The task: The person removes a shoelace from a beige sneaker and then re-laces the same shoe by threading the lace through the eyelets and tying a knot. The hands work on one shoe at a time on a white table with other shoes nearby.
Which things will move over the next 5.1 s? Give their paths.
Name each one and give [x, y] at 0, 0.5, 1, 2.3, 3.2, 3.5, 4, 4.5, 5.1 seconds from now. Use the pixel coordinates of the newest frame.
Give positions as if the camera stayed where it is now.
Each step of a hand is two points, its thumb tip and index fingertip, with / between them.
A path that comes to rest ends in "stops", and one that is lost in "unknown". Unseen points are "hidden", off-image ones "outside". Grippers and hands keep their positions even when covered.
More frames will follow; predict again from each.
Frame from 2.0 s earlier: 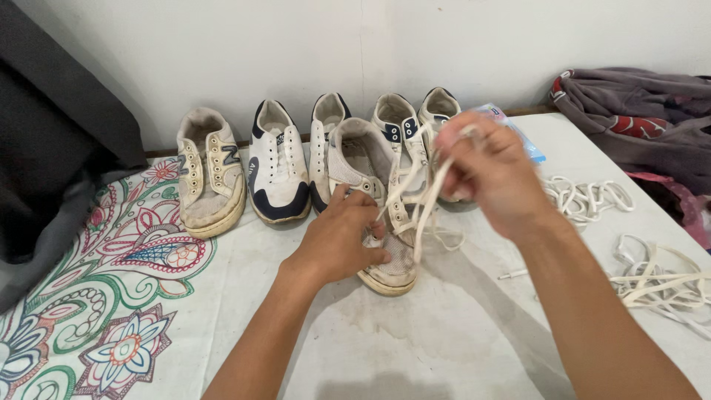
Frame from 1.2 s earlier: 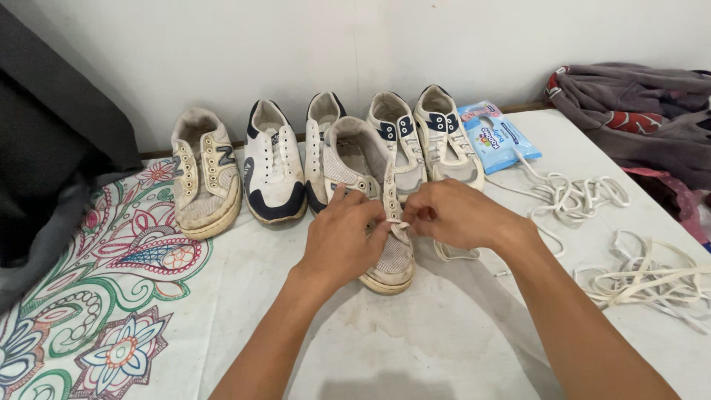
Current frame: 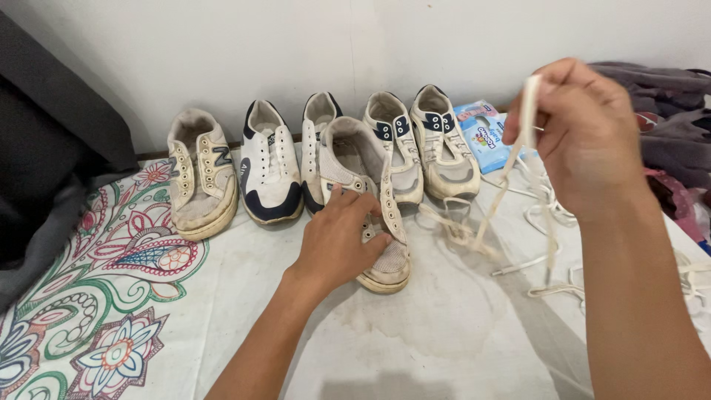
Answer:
beige sneaker with N logo: [366, 204] [370, 207] [354, 203] [113, 172] [128, 182] stops
flat cream shoelace: [494, 206] [460, 236] [458, 245] [458, 245] [458, 245] [451, 227] [514, 247] outside outside
left hand: [388, 239]/[375, 216] [385, 241]/[373, 210] [355, 238]/[317, 215] [94, 209]/[99, 196] [141, 203]/[126, 180] [305, 219]/[303, 195] [405, 257]/[407, 235] [424, 262]/[427, 241] [445, 273]/[448, 256]
right hand: [540, 82]/[531, 94] [438, 198]/[436, 186] [382, 221]/[401, 233] [373, 216]/[357, 201] [425, 203]/[423, 173] [443, 253]/[440, 206] [510, 240]/[502, 229] [708, 245]/[700, 224] outside/[705, 244]

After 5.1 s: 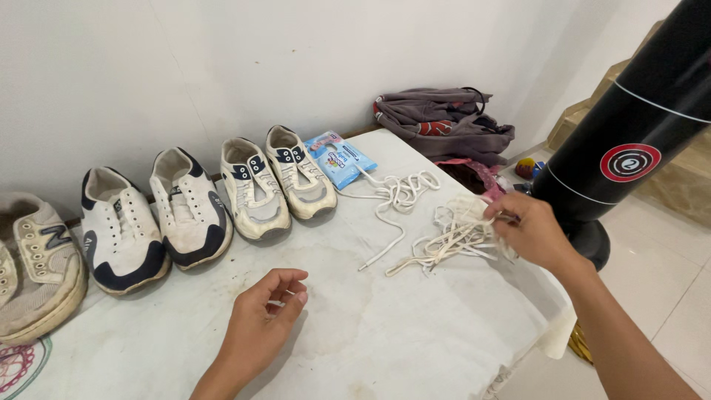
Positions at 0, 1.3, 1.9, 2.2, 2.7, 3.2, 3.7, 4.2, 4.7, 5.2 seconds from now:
flat cream shoelace: [480, 220] [613, 66] [642, 136] [674, 129] outside [657, 142] [562, 271] [552, 281] [539, 272] [534, 272]
flat cream shoelace: [455, 239] [603, 88] [633, 153] [668, 146] outside [651, 152] [552, 280] [547, 288] [534, 278] [531, 277]
thin white shoelace: [444, 228] [444, 228] [457, 242] [461, 246] [433, 227] [449, 231] [428, 224] stops
left hand: [303, 295]/[306, 279] [513, 249]/[470, 176] [448, 269]/[470, 245] [450, 248]/[458, 236] [424, 228]/[433, 218] [443, 236]/[457, 218] [492, 278]/[495, 254] [501, 306]/[501, 283] [477, 286]/[481, 264] [473, 289]/[476, 263]
right hand: [495, 225]/[486, 215] [619, 6]/[617, 10] [639, 100]/[630, 93] [681, 97]/[675, 92] outside [655, 108]/[651, 104] [531, 274]/[514, 246] [543, 321]/[565, 327] [523, 256]/[524, 246] [534, 265]/[522, 252]

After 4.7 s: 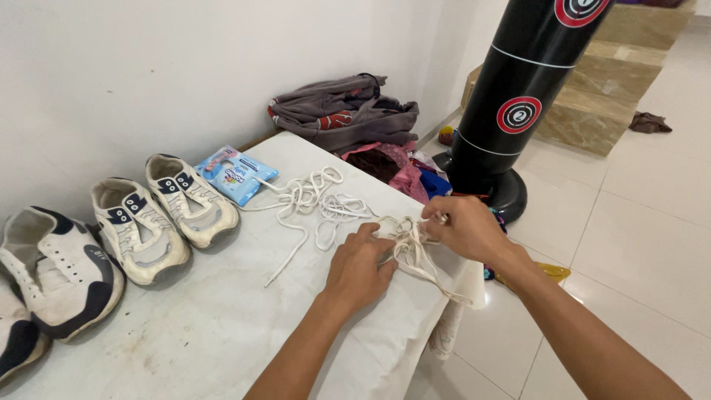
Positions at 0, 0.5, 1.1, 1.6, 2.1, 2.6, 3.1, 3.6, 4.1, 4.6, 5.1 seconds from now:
flat cream shoelace: [416, 247] [412, 247] [389, 262] [379, 259] stops
flat cream shoelace: [418, 252] [412, 253] [386, 271] [335, 286] stops
round white shoelace: [298, 200] [298, 200] [298, 200] [243, 222] [117, 180] [41, 224] [145, 295] [73, 249] [123, 289] [134, 329] [137, 305]
left hand: [392, 266]/[393, 243] [385, 271]/[385, 244] [300, 261]/[290, 244] [221, 228]/[221, 231] outside outside [14, 205]/[32, 218] outside [18, 305]/outside [96, 267]/[102, 267] [102, 238]/[114, 242]
right hand: [428, 226]/[428, 217] [437, 233]/[427, 222] [377, 237]/[377, 233] [237, 229]/[238, 230] [261, 126]/[265, 123] [215, 114]/[226, 115] [55, 238]/[87, 242] [197, 187]/[207, 192] [166, 242]/[181, 242] [174, 220]/[182, 225] [268, 165]/[273, 171]

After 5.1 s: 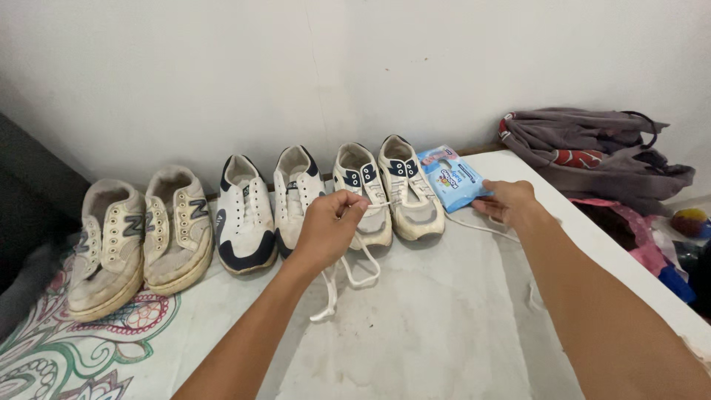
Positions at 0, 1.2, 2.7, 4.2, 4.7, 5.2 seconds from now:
round white shoelace: [347, 264] [348, 263] [276, 306] [342, 278] [349, 271] [351, 271]
blue pack of baby wipes: [453, 178] [499, 179] stops
white and grey sneaker with navy eyelet tabs: [411, 189] [412, 189] [330, 256] stops
left hand: [363, 204]/[365, 209] [361, 204]/[363, 209] [265, 246]/[274, 246] [330, 280]/[328, 278] [327, 278]/[335, 268] [339, 279]/[337, 276]
right hand: [484, 184]/[484, 191] [436, 199]/[465, 203] [353, 303]/[366, 282] [356, 287]/[353, 277] stops

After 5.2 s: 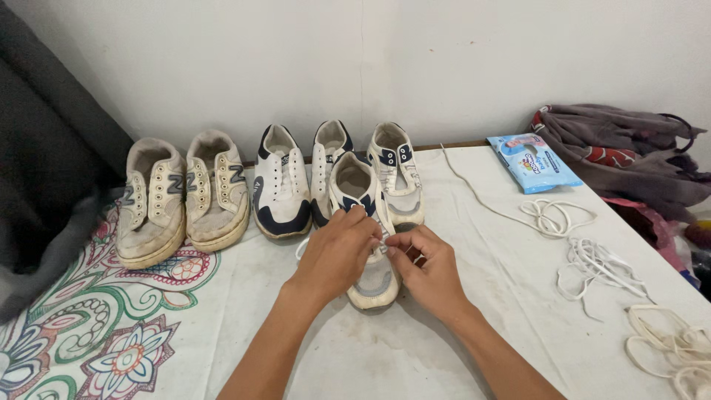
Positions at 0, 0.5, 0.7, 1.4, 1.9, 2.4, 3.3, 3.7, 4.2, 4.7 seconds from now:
round white shoelace: [383, 239] [379, 239] [379, 239] [380, 231] [354, 228] [352, 227] [350, 227] [344, 228] [336, 231] [339, 231]
left hand: [376, 243]/[374, 240] [377, 240]/[376, 238] [376, 237]/[379, 233] [377, 261]/[379, 255] [379, 262]/[374, 256] [380, 261]/[376, 255] [375, 256]/[377, 254] [386, 268]/[376, 263] [388, 264]/[376, 267] [391, 261]/[377, 262]
right hand: [390, 252]/[387, 246] [381, 245]/[385, 239] [383, 241]/[387, 233] [389, 233]/[381, 226] [384, 236]/[378, 233] [385, 238]/[377, 235] [391, 243]/[383, 243] stops

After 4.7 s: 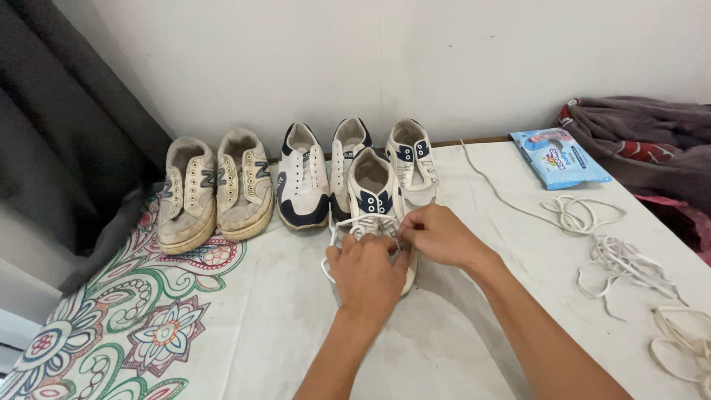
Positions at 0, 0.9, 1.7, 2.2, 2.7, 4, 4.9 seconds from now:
round white shoelace: [355, 222] [354, 221] [356, 220] [375, 205] [342, 232] [332, 279] [462, 196]
left hand: [405, 251]/[392, 252] [398, 246]/[392, 249] [393, 262]/[388, 250] [360, 253]/[374, 208] [408, 304]/[398, 245] [391, 282]/[395, 268] [392, 279]/[395, 261]
right hand: [403, 233]/[404, 237] [404, 235]/[410, 226] [407, 233]/[414, 228] [395, 254]/[408, 246] [409, 248]/[416, 249] [372, 239]/[366, 233] [568, 122]/[587, 108]

